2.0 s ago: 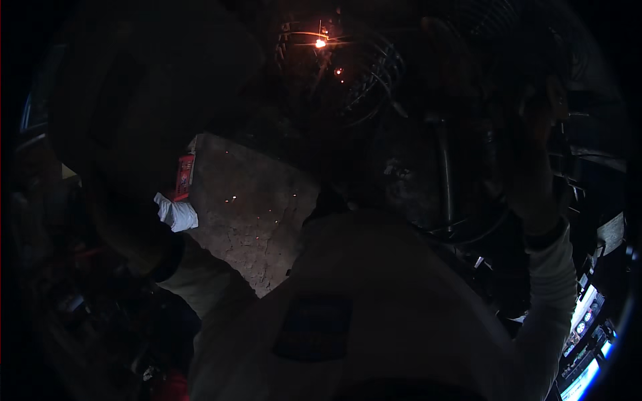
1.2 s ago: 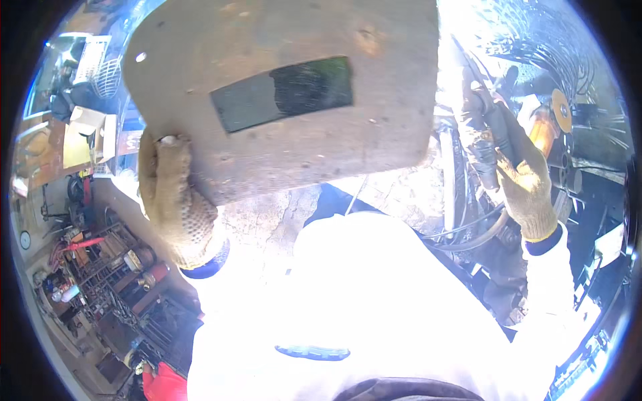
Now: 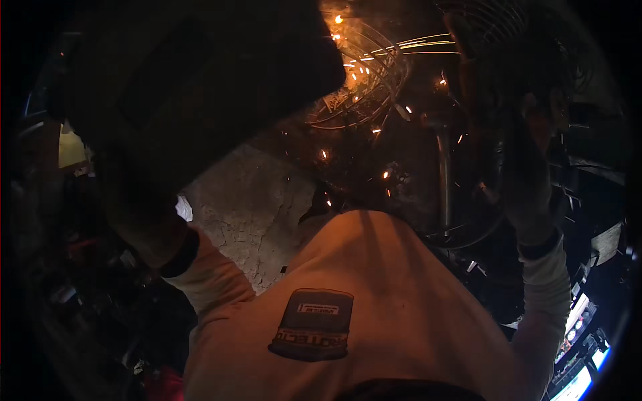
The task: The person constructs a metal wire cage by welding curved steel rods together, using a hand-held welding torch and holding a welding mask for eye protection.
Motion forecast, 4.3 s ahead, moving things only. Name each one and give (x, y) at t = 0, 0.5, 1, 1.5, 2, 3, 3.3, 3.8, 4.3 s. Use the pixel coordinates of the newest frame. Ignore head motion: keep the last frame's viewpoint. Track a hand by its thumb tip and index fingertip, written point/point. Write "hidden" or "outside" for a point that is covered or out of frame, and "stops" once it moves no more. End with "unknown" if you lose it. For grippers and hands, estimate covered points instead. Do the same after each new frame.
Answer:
hand-held welding mask: (196, 80) (314, 78) (230, 46) outside outside (375, 0) stops
welding torch: (487, 115) (518, 112) (522, 125) (519, 276) (485, 388) (499, 326) (498, 327) hidden hidden
left hand: (117, 154)/(117, 129) (211, 121)/(212, 92) (155, 105)/(164, 83) (179, 1)/outside outside (217, 65)/(222, 50) (242, 57)/(246, 45) (279, 52)/(279, 40) (285, 47)/(280, 41)
right hand: (503, 155)/(508, 119) (515, 149)/(521, 121) (511, 174)/(523, 152) (482, 293)/(496, 264) (465, 388)/(477, 384) (504, 325)/(502, 327) (496, 311)/(492, 323) (416, 146)/(436, 138) (402, 105)/(416, 102)

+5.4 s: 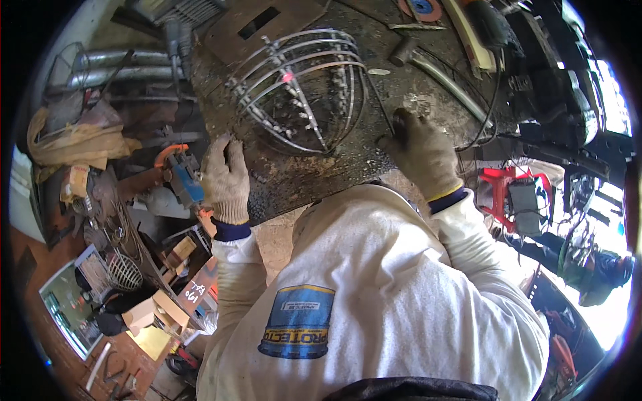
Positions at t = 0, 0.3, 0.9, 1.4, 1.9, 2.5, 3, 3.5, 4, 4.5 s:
straight thin metal rod: (385, 115) (389, 118) (442, 66) (286, 111) (308, 113) (317, 105) (320, 112) (329, 109) (330, 110) (330, 132)
left hand: (235, 143)/(227, 139) (238, 148)/(232, 142) (337, 163)/(331, 142) (293, 208)/(287, 201) (304, 228)/(286, 185) (340, 214)/(319, 178) (341, 223)/(320, 182) (348, 203)/(321, 167) (347, 200)/(320, 160) (335, 244)/(308, 208)
right hand: (387, 135)/(402, 114) (394, 144)/(399, 137) (424, 166)/(416, 148) (381, 94)/(374, 78) (356, 77)/(352, 68) (357, 82)/(354, 75) (358, 81)/(355, 73) stops

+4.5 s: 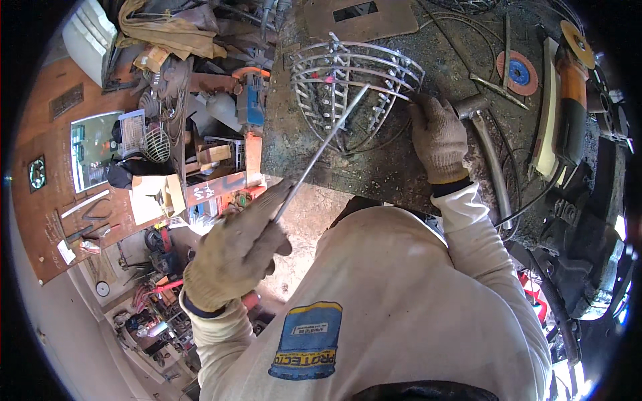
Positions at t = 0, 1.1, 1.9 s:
straight thin metal rod: (323, 148) (301, 149) (301, 149)
left hand: (280, 230)/(283, 193) (302, 139)/(298, 121) (297, 95)/(291, 87)
right hand: (413, 107)/(417, 98) (424, 113)/(431, 107) (423, 107)/(429, 101)

